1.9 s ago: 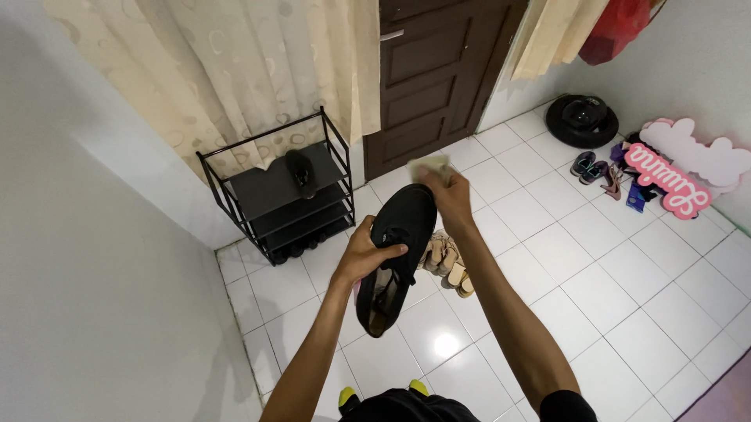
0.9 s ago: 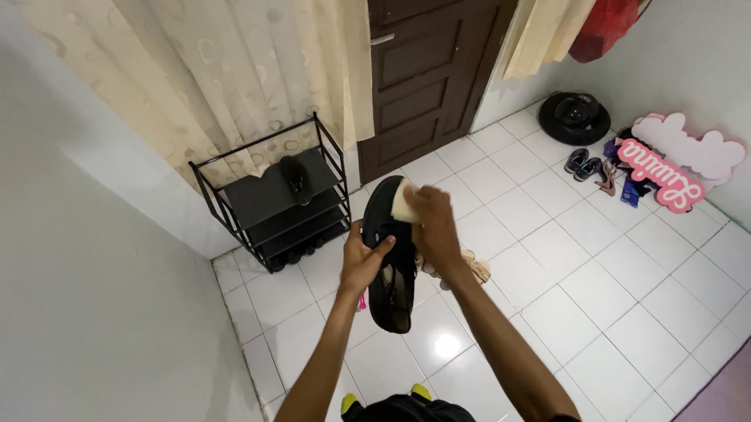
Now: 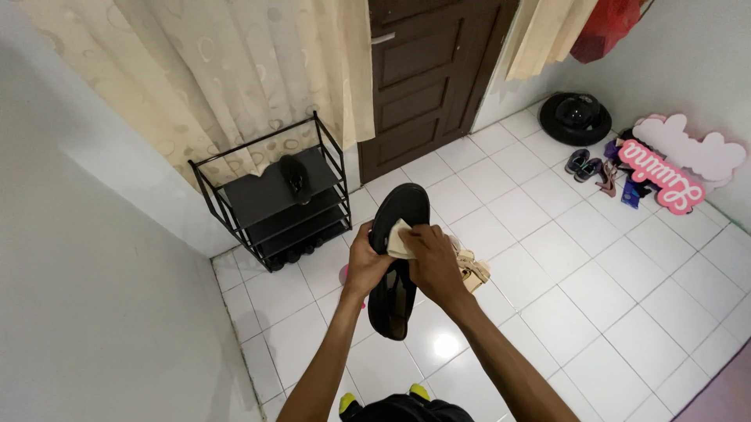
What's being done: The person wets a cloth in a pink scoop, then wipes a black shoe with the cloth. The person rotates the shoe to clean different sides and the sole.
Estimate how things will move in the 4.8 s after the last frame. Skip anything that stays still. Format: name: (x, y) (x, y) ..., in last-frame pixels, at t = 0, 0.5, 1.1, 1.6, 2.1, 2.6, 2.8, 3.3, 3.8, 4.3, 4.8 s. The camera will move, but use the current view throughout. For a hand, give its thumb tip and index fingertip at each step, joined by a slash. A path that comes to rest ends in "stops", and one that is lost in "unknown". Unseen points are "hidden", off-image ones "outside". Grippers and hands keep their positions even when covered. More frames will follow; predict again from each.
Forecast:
black lace-up shoe: (397, 263) (399, 261) (401, 259) (398, 260) (394, 260) (390, 247) (388, 244) (382, 245) (387, 246) (392, 257) (401, 260)
folded beige cloth: (399, 240) (395, 238) (398, 236) (416, 239) (413, 242) (400, 256) (411, 248) (395, 261) (397, 240) (401, 249) (399, 236)
left hand: (403, 247)/(385, 222) (405, 247)/(389, 220) (406, 249)/(386, 218) (403, 249)/(385, 223) (399, 247)/(384, 221) (388, 230)/(374, 210) (386, 230)/(371, 210) (379, 229)/(362, 211) (386, 230)/(371, 211) (390, 238)/(376, 219) (398, 250)/(387, 221)
right hand: (413, 254)/(399, 236) (408, 249)/(392, 230) (409, 245)/(396, 227) (428, 252)/(414, 231) (424, 252)/(410, 237) (409, 272)/(398, 250) (424, 255)/(412, 245) (406, 270)/(390, 257) (405, 253)/(394, 235) (411, 261)/(399, 243) (409, 244)/(397, 228)

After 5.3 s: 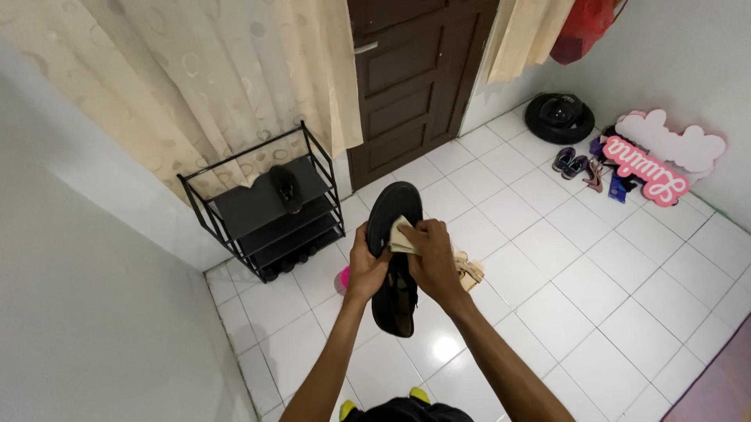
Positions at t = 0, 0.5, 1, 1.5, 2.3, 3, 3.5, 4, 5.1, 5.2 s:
black lace-up shoe: (394, 259) (395, 258) (393, 254) (379, 249) (389, 245) (396, 248) (395, 247) (389, 254) stops
folded beige cloth: (400, 236) (393, 237) (402, 208) (420, 214) (401, 262) (416, 263) (410, 228) (407, 220) (414, 186) (413, 194)
left hand: (393, 246)/(380, 220) (389, 248)/(381, 217) (390, 235)/(375, 216) (376, 229)/(361, 213) (390, 231)/(371, 220) (407, 254)/(386, 228) (403, 259)/(381, 221) (403, 276)/(389, 236) (404, 278)/(382, 228) (405, 278)/(382, 227)
right hand: (411, 244)/(396, 229) (404, 248)/(388, 229) (413, 217)/(400, 195) (426, 224)/(416, 215) (407, 270)/(399, 243) (418, 267)/(408, 250) (420, 240)/(410, 215) (421, 228)/(409, 206) (421, 194)/(412, 172) (420, 206)/(414, 177)

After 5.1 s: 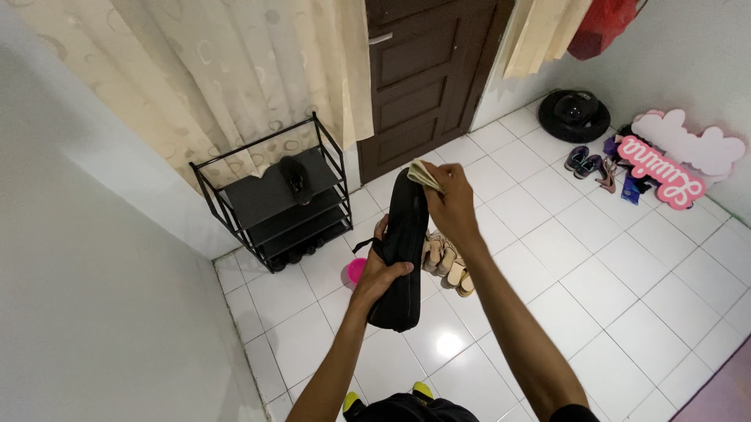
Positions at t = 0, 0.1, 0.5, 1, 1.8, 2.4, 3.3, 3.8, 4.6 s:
black lace-up shoe: (402, 249) (401, 247) (379, 233) (374, 220) (369, 212) (387, 216) (384, 210) (370, 212) (375, 230)
folded beige cloth: (422, 177) (422, 185) (401, 261) (399, 261) (421, 253) (420, 221) (403, 226) (420, 268) (425, 258)
left hand: (411, 269)/(389, 219) (412, 268)/(389, 218) (389, 242)/(361, 204) (377, 226)/(361, 201) (382, 210)/(344, 197) (396, 225)/(362, 206) (386, 236)/(362, 203) (374, 222)/(352, 213) (373, 227)/(367, 238)
right hand: (430, 185)/(421, 163) (429, 197)/(424, 167) (406, 268)/(394, 254) (406, 270)/(395, 252) (424, 261)/(413, 249) (420, 229)/(423, 202) (406, 241)/(396, 220) (420, 276)/(407, 269) (424, 266)/(417, 258)

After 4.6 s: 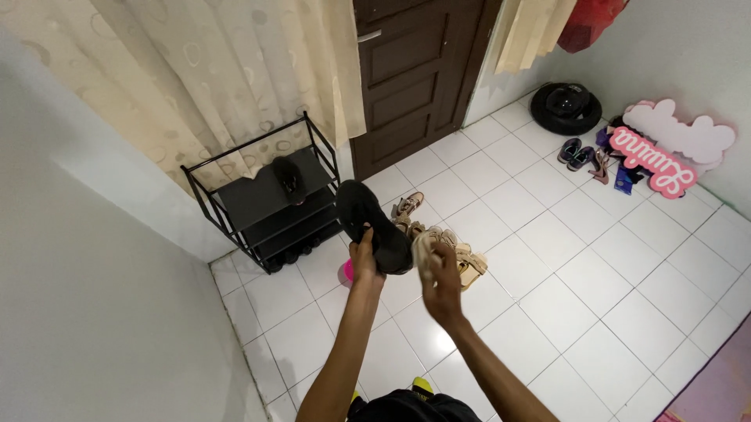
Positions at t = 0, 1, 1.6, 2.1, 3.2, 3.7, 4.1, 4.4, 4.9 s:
black lace-up shoe: (373, 227) (380, 228) (409, 245) (403, 250) (401, 252) (401, 247) (404, 248) (400, 248) (397, 245)
folded beige cloth: (424, 254) (444, 223) (427, 188) (392, 216) (438, 195) (392, 226) (418, 191) (420, 213) (430, 191)
left hand: (371, 224)/(365, 235) (379, 229)/(369, 223) (373, 237)/(395, 222) (390, 233)/(382, 226) (387, 243)/(387, 217) (391, 233)/(382, 224) (425, 252)/(398, 207) (432, 259)/(403, 209) (425, 255)/(395, 206)
right hand: (422, 262)/(415, 254) (440, 232)/(437, 220) (423, 198)/(424, 174) (386, 233)/(381, 207) (436, 201)/(429, 188) (396, 239)/(386, 225) (420, 203)/(415, 176) (423, 228)/(420, 202) (433, 202)/(428, 179)

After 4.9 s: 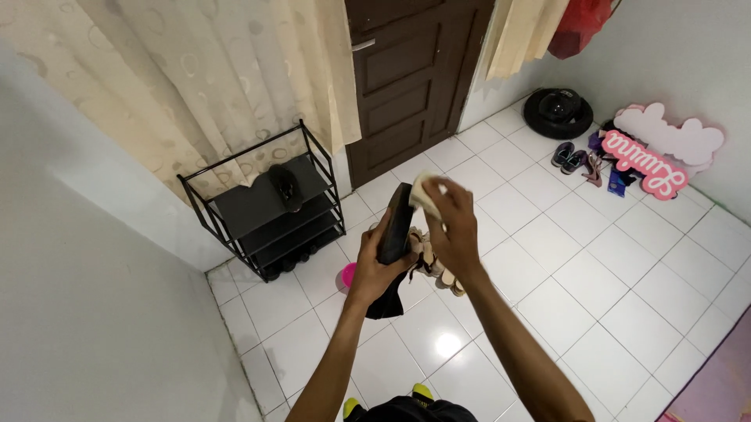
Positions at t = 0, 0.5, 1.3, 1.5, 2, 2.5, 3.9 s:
folded beige cloth: (424, 195) (395, 233) (410, 190) (404, 197) (419, 240) (424, 241) (412, 174)
left hand: (419, 258)/(389, 210) (409, 263)/(396, 227) (388, 235)/(375, 232) (385, 241)/(383, 235) (359, 228)/(355, 219) (369, 228)/(359, 220) (363, 220)/(372, 219)
right hand: (426, 206)/(422, 182) (406, 238)/(395, 229) (411, 200)/(408, 174) (408, 211)/(403, 186) (419, 245)/(411, 249) (397, 260)/(406, 245) (408, 185)/(403, 163)

